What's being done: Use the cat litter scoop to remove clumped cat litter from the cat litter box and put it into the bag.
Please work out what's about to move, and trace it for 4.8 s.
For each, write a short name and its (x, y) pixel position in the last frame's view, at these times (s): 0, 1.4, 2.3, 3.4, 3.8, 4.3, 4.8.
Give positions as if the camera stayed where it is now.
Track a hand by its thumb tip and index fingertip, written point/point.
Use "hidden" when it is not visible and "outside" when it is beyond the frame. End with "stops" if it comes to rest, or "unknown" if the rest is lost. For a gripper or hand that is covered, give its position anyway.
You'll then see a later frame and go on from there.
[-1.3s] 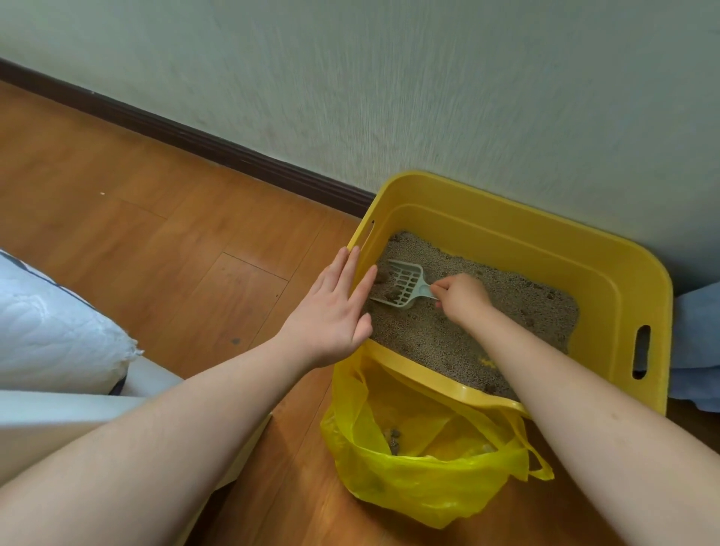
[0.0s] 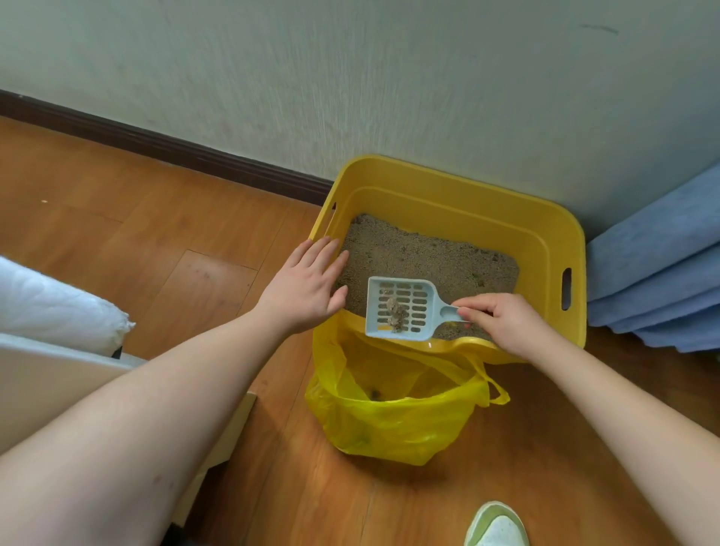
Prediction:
pale blue litter scoop: (408, 310) (508, 307) (497, 313) (483, 266) (464, 260) (450, 302) (458, 313)
left hand: (347, 284)/(339, 252) (346, 284)/(346, 251) (373, 279)/(363, 242) (367, 271)/(359, 236) stops
right hand: (458, 308)/(445, 303) (539, 325)/(528, 320) (525, 326)/(508, 319) (504, 302)/(493, 289) (503, 297)/(492, 283) (518, 310)/(483, 294) (507, 301)/(481, 301)

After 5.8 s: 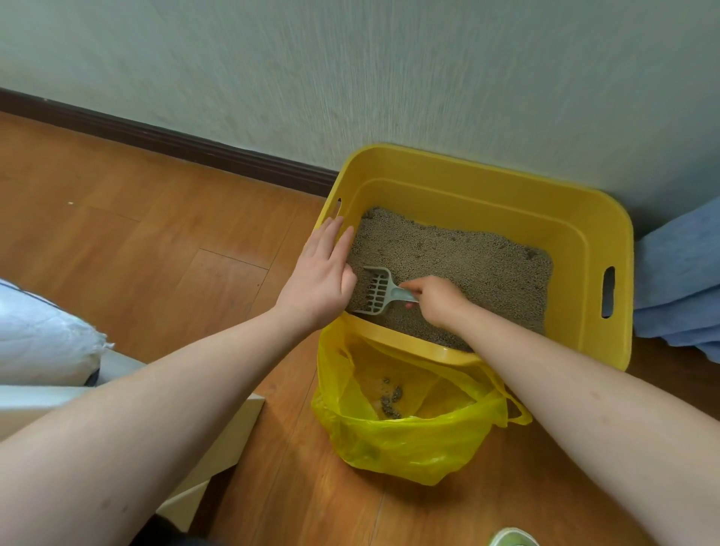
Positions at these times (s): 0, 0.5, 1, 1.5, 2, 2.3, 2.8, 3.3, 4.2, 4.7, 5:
pale blue litter scoop: (379, 290) (385, 282) (419, 286) (425, 332) (427, 367) (440, 345) (536, 304) (535, 316) (508, 321) (491, 316) (462, 311)
left hand: (349, 263)/(348, 226) (341, 260)/(337, 223) (346, 271)/(345, 233) (345, 273)/(345, 236) (346, 276)/(345, 237) (347, 274)/(346, 237) (357, 292)/(367, 253) (357, 288)/(364, 255) (355, 288)/(364, 254) stops
right hand: (427, 298)/(400, 286) (437, 295)/(417, 284) (476, 300)/(457, 289) (518, 325)/(467, 311) (500, 364)/(471, 350) (540, 349)/(492, 331) (607, 303)/(586, 292) (576, 285)/(562, 288) (531, 280)/(518, 289) (523, 284)/(510, 287) (501, 289)/(488, 290)

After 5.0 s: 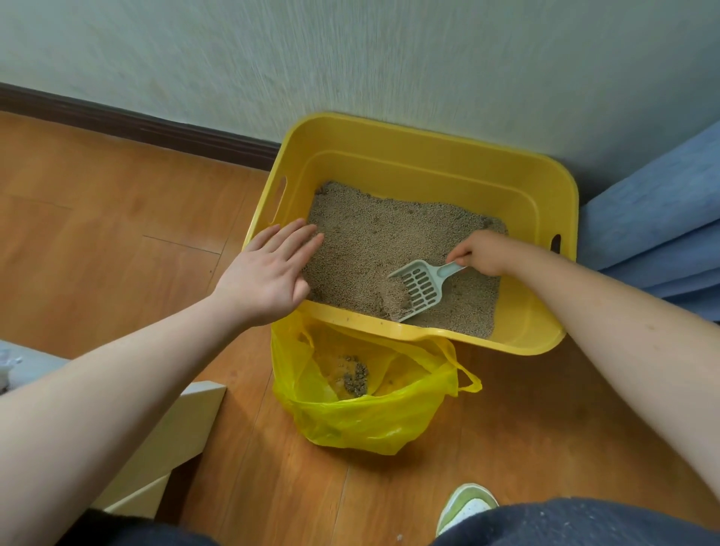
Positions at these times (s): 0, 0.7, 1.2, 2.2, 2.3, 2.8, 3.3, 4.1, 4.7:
pale blue litter scoop: (421, 285) (339, 278) (346, 266) (399, 273) (402, 270) (380, 334) (383, 360) (448, 281) (429, 281)
left hand: (301, 275)/(312, 238) (299, 265)/(309, 226) (301, 262)/(311, 223) (300, 266)/(313, 226) (300, 267)/(312, 227) (298, 284)/(315, 243) (298, 312)/(321, 269) (301, 311)/(324, 265) (304, 306)/(324, 269)
right hand: (457, 261)/(445, 262) (382, 273)/(364, 267) (396, 266)/(382, 261) (462, 281)/(443, 276) (466, 281)/(446, 274) (460, 329)/(428, 320) (453, 368)/(434, 350) (482, 276)/(476, 276) (451, 275)/(455, 266)

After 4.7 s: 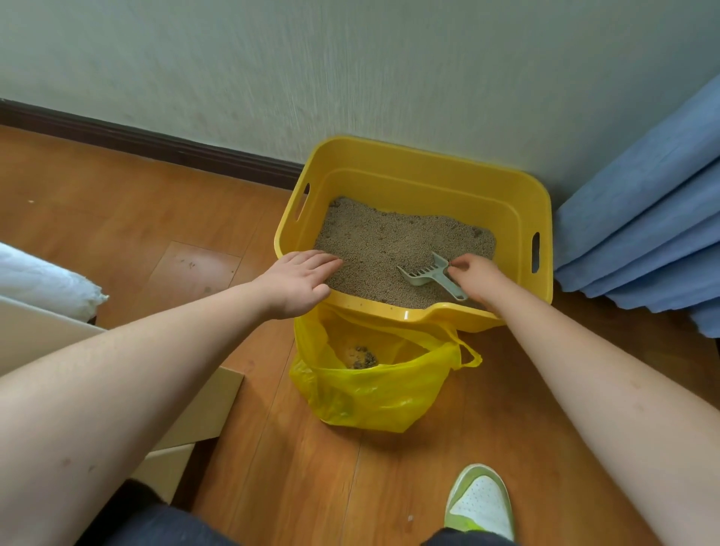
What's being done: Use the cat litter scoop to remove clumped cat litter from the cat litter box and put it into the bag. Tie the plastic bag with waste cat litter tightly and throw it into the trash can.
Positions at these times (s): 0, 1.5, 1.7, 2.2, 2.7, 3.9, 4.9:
yellow plastic bag: (370, 374) (355, 375) (353, 377) hidden hidden hidden hidden
left hand: (329, 282)/(342, 258) (311, 364)/(298, 353) (314, 366)/(296, 378) unknown
right hand: (450, 267)/(453, 262) (420, 348)/(413, 362) (440, 349)/(428, 368) unknown

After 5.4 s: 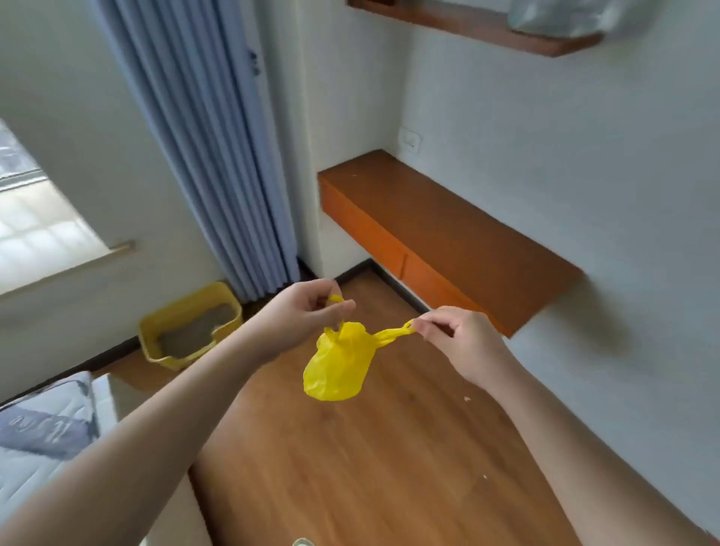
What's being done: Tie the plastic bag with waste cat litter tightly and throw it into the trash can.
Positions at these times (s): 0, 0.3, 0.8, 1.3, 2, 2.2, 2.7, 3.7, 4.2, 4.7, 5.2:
yellow plastic bag: (340, 361) (549, 425) outside outside outside outside outside outside stops
left hand: (358, 304)/(340, 321) (578, 391)/(598, 355) outside outside outside outside outside outside outside outside outside
right hand: (415, 320)/(410, 324) (623, 415)/(617, 420) outside outside outside outside outside outside outside outside outside

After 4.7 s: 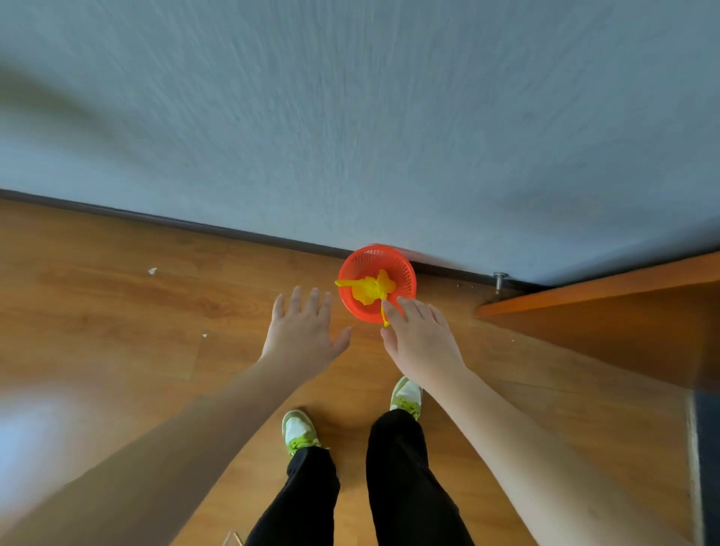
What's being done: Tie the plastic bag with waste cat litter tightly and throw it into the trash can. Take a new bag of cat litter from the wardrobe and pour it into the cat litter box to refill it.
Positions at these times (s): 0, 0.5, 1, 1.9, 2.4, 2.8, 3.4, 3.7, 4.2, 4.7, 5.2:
left hand: (351, 325)/(329, 286) (163, 448)/(182, 255) outside/(404, 317) unknown
right hand: (383, 327)/(386, 299) (375, 380)/(394, 298) outside/(683, 407) unknown

